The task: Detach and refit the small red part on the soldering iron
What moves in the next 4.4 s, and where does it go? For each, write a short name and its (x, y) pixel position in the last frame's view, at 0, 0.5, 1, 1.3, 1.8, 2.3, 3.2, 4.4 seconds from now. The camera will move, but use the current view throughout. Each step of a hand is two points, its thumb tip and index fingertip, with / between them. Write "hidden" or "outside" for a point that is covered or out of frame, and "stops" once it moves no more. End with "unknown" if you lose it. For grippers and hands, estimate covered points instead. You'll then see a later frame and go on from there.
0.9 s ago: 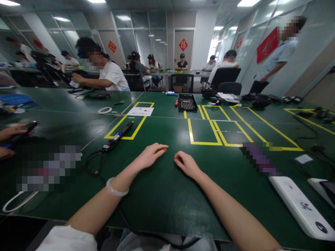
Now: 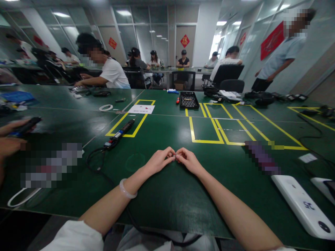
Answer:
black and blue soldering iron: (119, 135) (119, 135) (121, 134) (135, 134) (172, 143) (180, 145) (169, 142) (116, 131)
small red part: (174, 155) (174, 156) (174, 156) (173, 157) (173, 156) hidden hidden (116, 136)
left hand: (175, 159)/(175, 156) (137, 137)/(130, 128) (120, 144)/(116, 138) (134, 144)/(131, 137) (167, 156)/(169, 144) (171, 162)/(175, 148) (162, 155)/(162, 142) (121, 139)/(119, 139)

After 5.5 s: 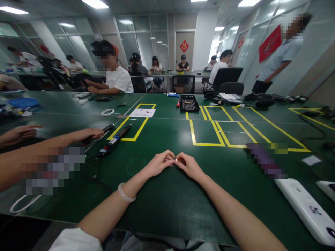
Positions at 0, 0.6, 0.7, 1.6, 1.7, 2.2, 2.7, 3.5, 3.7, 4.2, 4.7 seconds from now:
black and blue soldering iron: (116, 139) (116, 139) (116, 139) (138, 137) (151, 138) (181, 148) (182, 148) (150, 143) (131, 140) (115, 138) (114, 139)
small red part: (175, 160) (174, 160) (174, 161) (172, 162) (172, 161) hidden hidden hidden hidden hidden (158, 147)
left hand: (175, 162)/(176, 160) (171, 156)/(172, 154) (158, 148)/(158, 144) (135, 149)/(133, 141) (147, 151)/(146, 141) (171, 163)/(174, 150) (175, 166)/(176, 151) (144, 156)/(143, 146) (127, 152)/(125, 145) (112, 148)/(108, 145) (156, 149)/(158, 148)

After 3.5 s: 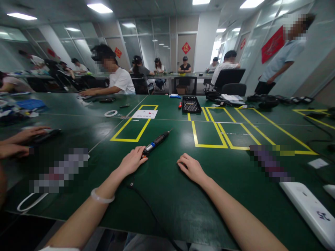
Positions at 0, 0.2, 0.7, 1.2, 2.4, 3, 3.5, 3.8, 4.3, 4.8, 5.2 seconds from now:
black and blue soldering iron: (153, 144) (135, 141) (119, 139) (119, 140) (119, 140) (119, 140) (123, 140) (139, 140) (174, 146) (185, 150) (185, 150)
small red part: hidden hidden hidden (161, 148) (177, 160) (177, 161) (176, 161) (175, 162) (177, 160) hidden hidden
left hand: (147, 157)/(147, 147) (131, 153)/(129, 146) (116, 149)/(112, 146) (160, 151)/(161, 149) (178, 162)/(178, 161) (126, 146)/(117, 140) (127, 151)/(121, 145) (139, 150)/(136, 143) (170, 159)/(170, 148) (176, 166)/(179, 152) (179, 167)/(181, 153)

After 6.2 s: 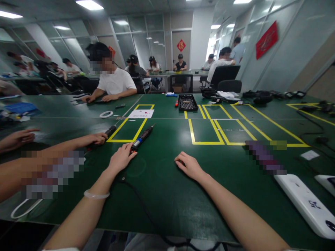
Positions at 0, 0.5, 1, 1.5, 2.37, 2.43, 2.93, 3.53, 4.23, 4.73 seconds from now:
black and blue soldering iron: (140, 140) (119, 140) (120, 138) (117, 140) (117, 140) (117, 140) (117, 140) (128, 138) (173, 145) (181, 148)
left hand: (136, 152)/(134, 143) (116, 149)/(112, 143) (122, 144)/(119, 143) (173, 159)/(175, 153) (174, 161)/(175, 160) (174, 161)/(175, 160) (122, 148)/(113, 140) (129, 150)/(126, 143) (165, 162)/(167, 149) (170, 165)/(174, 153)

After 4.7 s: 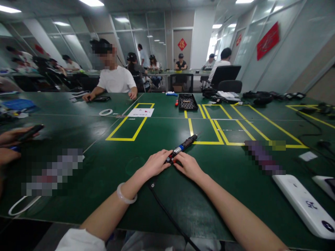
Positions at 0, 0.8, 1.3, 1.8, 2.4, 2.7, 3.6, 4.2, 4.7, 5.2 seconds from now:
black and blue soldering iron: (181, 147) (180, 147) (150, 142) (131, 139) (113, 137) (113, 139) (113, 139) (113, 139) (114, 138) (121, 137)
small red part: hidden hidden hidden hidden hidden (153, 147) (173, 158) stops
left hand: (170, 164)/(173, 152) (174, 162)/(175, 149) (146, 155)/(145, 146) unknown

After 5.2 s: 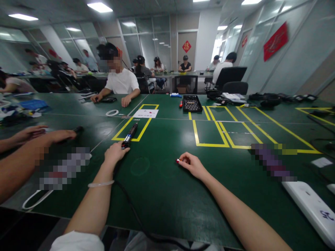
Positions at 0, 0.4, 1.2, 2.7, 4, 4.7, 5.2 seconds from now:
black and blue soldering iron: (129, 137) (161, 140) (187, 148) (190, 147) (124, 137) stops
left hand: (130, 147)/(124, 143) (158, 152)/(156, 143) (178, 162)/(179, 150) (182, 161)/(184, 148) (119, 148)/(115, 147) (116, 146)/(111, 147) (171, 152)/(174, 146)

